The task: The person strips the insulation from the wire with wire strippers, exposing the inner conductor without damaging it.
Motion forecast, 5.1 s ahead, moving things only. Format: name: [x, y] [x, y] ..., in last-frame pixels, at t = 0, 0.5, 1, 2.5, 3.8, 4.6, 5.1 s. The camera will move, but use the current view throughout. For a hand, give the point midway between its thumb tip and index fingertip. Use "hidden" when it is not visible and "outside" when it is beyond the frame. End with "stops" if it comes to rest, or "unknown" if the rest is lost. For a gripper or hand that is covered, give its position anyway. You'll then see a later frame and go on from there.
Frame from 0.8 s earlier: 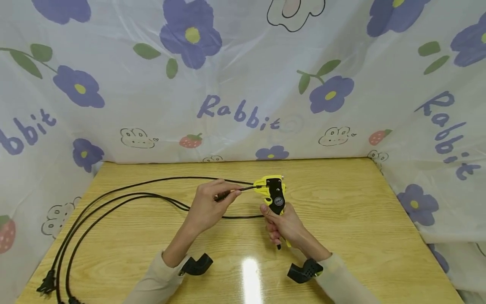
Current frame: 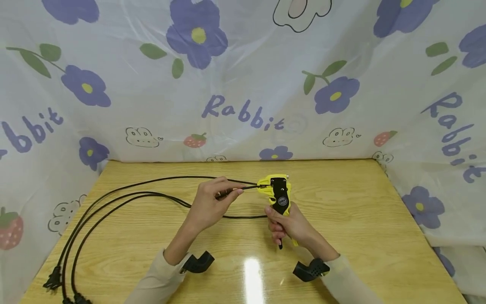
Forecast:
yellow and black wire stripper: [282, 202] [282, 202] [287, 204] [294, 208] [338, 204] stops
left hand: [238, 188] [235, 187] [236, 188] [240, 190] [238, 191] [246, 204] [252, 194]
right hand: [262, 214] [263, 216] [265, 217] [276, 219] [314, 209] stops

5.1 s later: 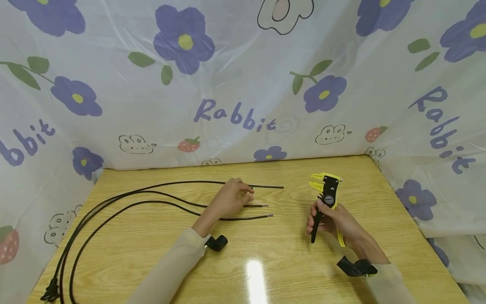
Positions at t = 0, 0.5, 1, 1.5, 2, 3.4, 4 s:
yellow and black wire stripper: [328, 200] [327, 200] [325, 200] [323, 199] [318, 196] [301, 196] [290, 198]
black power cord with plug: [142, 188] [142, 188] [141, 188] [140, 189] [138, 189] [131, 192] [129, 192]
left hand: [247, 195] [251, 186] [252, 186] [251, 186] [247, 183] [233, 186] [231, 189]
right hand: [307, 208] [305, 207] [304, 208] [301, 205] [295, 204] [278, 206] [269, 209]

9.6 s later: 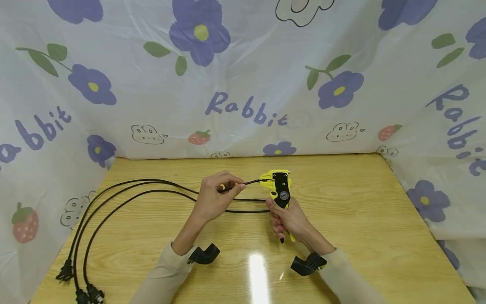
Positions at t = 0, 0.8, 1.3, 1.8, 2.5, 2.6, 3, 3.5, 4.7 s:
yellow and black wire stripper: [283, 196] [283, 195] [282, 196] [283, 196] [284, 197] [284, 197] [285, 197] [285, 198] [324, 187]
black power cord with plug: [146, 179] [144, 180] [142, 181] [141, 182] [141, 182] [141, 182] [141, 182] [140, 185] [131, 178]
left hand: [239, 185] [236, 185] [233, 185] [231, 184] [230, 183] [230, 183] [231, 184] [230, 186] [221, 178]
right hand: [265, 208] [263, 207] [264, 209] [265, 209] [266, 210] [267, 210] [267, 209] [268, 211] [301, 197]

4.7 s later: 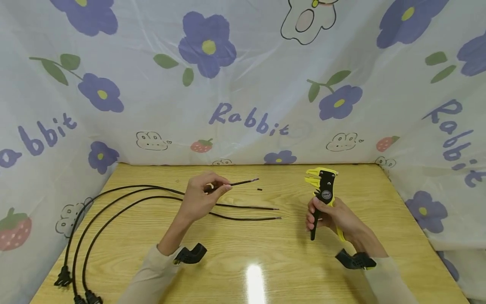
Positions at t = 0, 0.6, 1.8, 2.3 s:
yellow and black wire stripper: [325, 196] [338, 196] [344, 211] [346, 215]
black power cord with plug: [137, 186] [145, 183] stops
left hand: [224, 186] [239, 188] [245, 198] [246, 198]
right hand: [303, 205] [313, 203] [336, 218] [333, 219]

